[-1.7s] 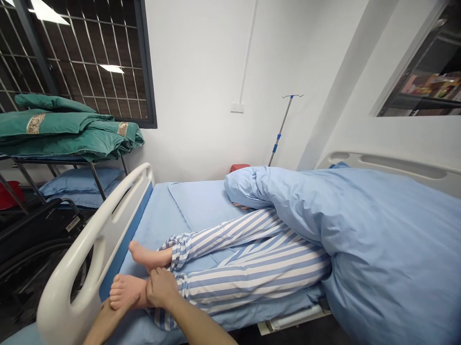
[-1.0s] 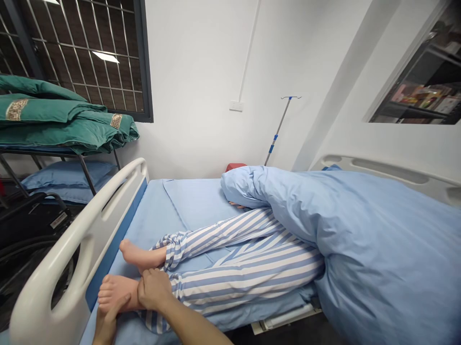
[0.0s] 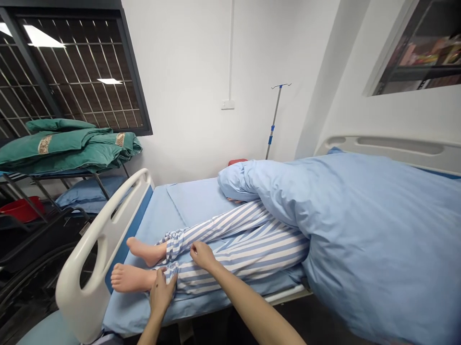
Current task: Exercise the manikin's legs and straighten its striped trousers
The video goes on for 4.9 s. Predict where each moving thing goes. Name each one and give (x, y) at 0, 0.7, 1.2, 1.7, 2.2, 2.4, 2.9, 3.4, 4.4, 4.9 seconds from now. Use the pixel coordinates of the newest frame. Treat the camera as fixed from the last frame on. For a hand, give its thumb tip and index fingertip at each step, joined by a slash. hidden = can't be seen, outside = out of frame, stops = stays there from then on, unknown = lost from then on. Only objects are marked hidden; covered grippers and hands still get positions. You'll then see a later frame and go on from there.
blue and white striped trousers: (243, 249) (238, 250) (243, 250) (243, 251) (243, 249) (242, 248) (236, 248) (229, 248) stops
left hand: (173, 274)/(165, 269) (150, 257)/(152, 251) (130, 262)/(134, 257) (160, 247)/(163, 244) (155, 249)/(158, 247) (146, 248)/(150, 245) (173, 226)/(171, 235) (167, 238)/(168, 239) (171, 229)/(172, 235) (172, 231)/(172, 233)
right hand: (193, 251)/(192, 252) (199, 255)/(199, 257) (199, 256)/(199, 257) (199, 256)/(199, 257) (199, 257)/(199, 258) (199, 257)/(199, 258) (200, 258)/(199, 259) (162, 230)/(164, 233) (172, 225)/(172, 232) (173, 225)/(172, 232)

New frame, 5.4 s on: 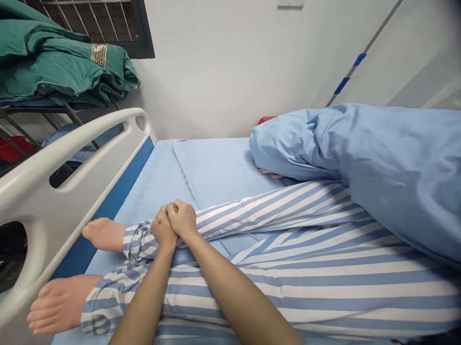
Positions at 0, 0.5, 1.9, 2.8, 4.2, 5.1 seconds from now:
blue and white striped trousers: (270, 259) (271, 258) (292, 255) (280, 256) (269, 250) (293, 248)
left hand: (171, 209)/(172, 213) (171, 211)/(172, 214) (180, 202)/(181, 214) (180, 205)/(180, 210) (179, 199)/(185, 208) (231, 191)/(232, 202)
right hand: (172, 204)/(172, 214) (172, 204)/(173, 215) (184, 201)/(182, 209) (183, 202)/(183, 208) (186, 198)/(186, 211) (241, 184)/(238, 198)

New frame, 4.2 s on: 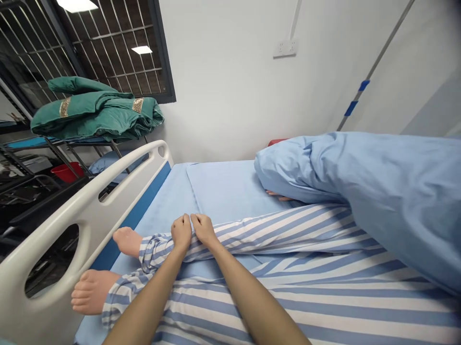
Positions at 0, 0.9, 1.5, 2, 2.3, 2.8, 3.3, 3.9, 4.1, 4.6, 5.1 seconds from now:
blue and white striped trousers: (267, 270) (294, 271) (299, 278) (293, 275) (277, 273) (264, 271) (280, 267) (280, 265) (287, 266) (298, 266) (285, 276)
left hand: (187, 215)/(192, 223) (231, 210)/(231, 220) (269, 202)/(269, 212) (238, 213)/(238, 224) (177, 226)/(176, 236) (170, 218)/(173, 227) (205, 213)/(205, 224) (245, 208)/(245, 219) (256, 207)/(256, 218) (281, 202)/(281, 213) (241, 212)/(239, 223)
right hand: (192, 214)/(191, 226) (239, 204)/(237, 217) (281, 200)/(277, 211) (285, 201)/(281, 208) (269, 205)/(269, 211) (179, 214)/(178, 228) (215, 210)/(216, 224) (255, 200)/(255, 213) (271, 198)/(269, 211) (300, 195)/(296, 207) (298, 202)/(293, 211)

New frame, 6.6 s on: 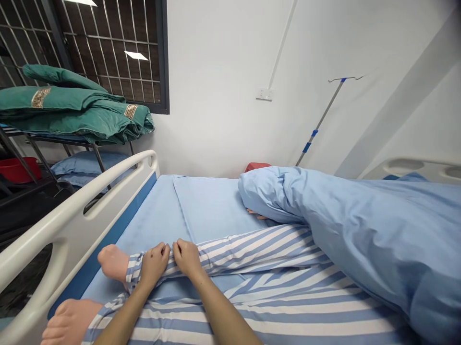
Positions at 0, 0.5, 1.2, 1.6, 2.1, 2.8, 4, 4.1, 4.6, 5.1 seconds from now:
blue and white striped trousers: (259, 289) (259, 287) (257, 283) (258, 281) (274, 279) (288, 279) (274, 316) (275, 321) (260, 325) (262, 324)
left hand: (168, 249)/(168, 256) (164, 246)/(165, 253) (187, 233)/(187, 245) (215, 232)/(214, 244) (235, 230)/(234, 241) (275, 220)/(274, 232) (164, 291)/(168, 293) (162, 293)/(165, 297) (159, 295)/(159, 308) (181, 294)/(180, 312)
right hand: (176, 243)/(176, 252) (169, 241)/(167, 252) (199, 224)/(200, 237) (224, 225)/(226, 239) (249, 225)/(249, 238) (283, 220)/(282, 232) (219, 279)/(219, 298) (186, 296)/(184, 316) (163, 297)/(160, 321) (189, 296)/(187, 319)

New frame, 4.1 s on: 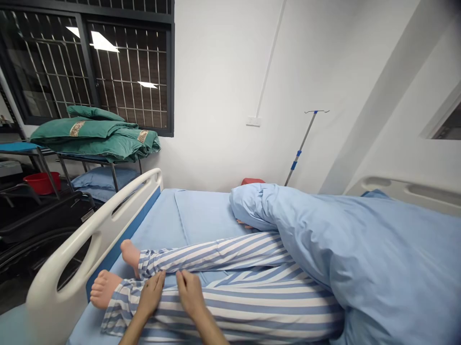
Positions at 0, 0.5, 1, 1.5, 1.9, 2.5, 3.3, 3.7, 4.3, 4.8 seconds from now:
blue and white striped trousers: (238, 287) (226, 288) (228, 287) (238, 284) (244, 285) (245, 288) (246, 293) (240, 291) (231, 294) (235, 290)
left hand: (165, 274)/(167, 279) (163, 273)/(162, 283) (178, 271)/(176, 285) (207, 267)/(203, 281) (228, 272)/(224, 286) (262, 275)/(259, 289) (196, 277)/(192, 292) (162, 281)/(161, 292) (162, 282)/(161, 293) (179, 271)/(177, 287)
right hand: (181, 271)/(179, 286) (166, 272)/(163, 288) (183, 272)/(181, 288) (213, 272)/(210, 288) (242, 275)/(239, 291) (276, 283)/(274, 298) (276, 285)/(275, 300) (268, 282)/(268, 296) (164, 277)/(161, 292) (189, 274)/(188, 291)

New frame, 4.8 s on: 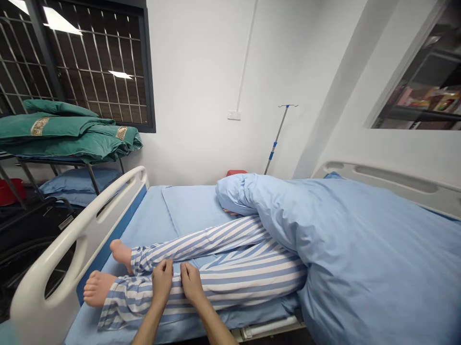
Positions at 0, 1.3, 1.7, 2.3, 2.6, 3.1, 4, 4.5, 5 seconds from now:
blue and white striped trousers: (223, 268) (233, 266) (236, 267) (228, 270) (231, 273) (224, 273) (221, 274) (224, 270) (226, 266)
left hand: (172, 261)/(171, 276) (247, 256)/(246, 268) (264, 255)/(264, 266) (254, 267)/(253, 277) (201, 268)/(198, 280) (157, 272)/(153, 285) (159, 269)/(157, 281) (184, 263)/(182, 277) (206, 261)/(203, 275)
right hand: (181, 262)/(181, 277) (256, 256)/(254, 267) (274, 251)/(271, 260) (271, 256)/(269, 265) (268, 257)/(267, 266) (260, 257)/(261, 265) (167, 265)/(166, 280) (191, 263)/(191, 278) (218, 257)/(216, 270)

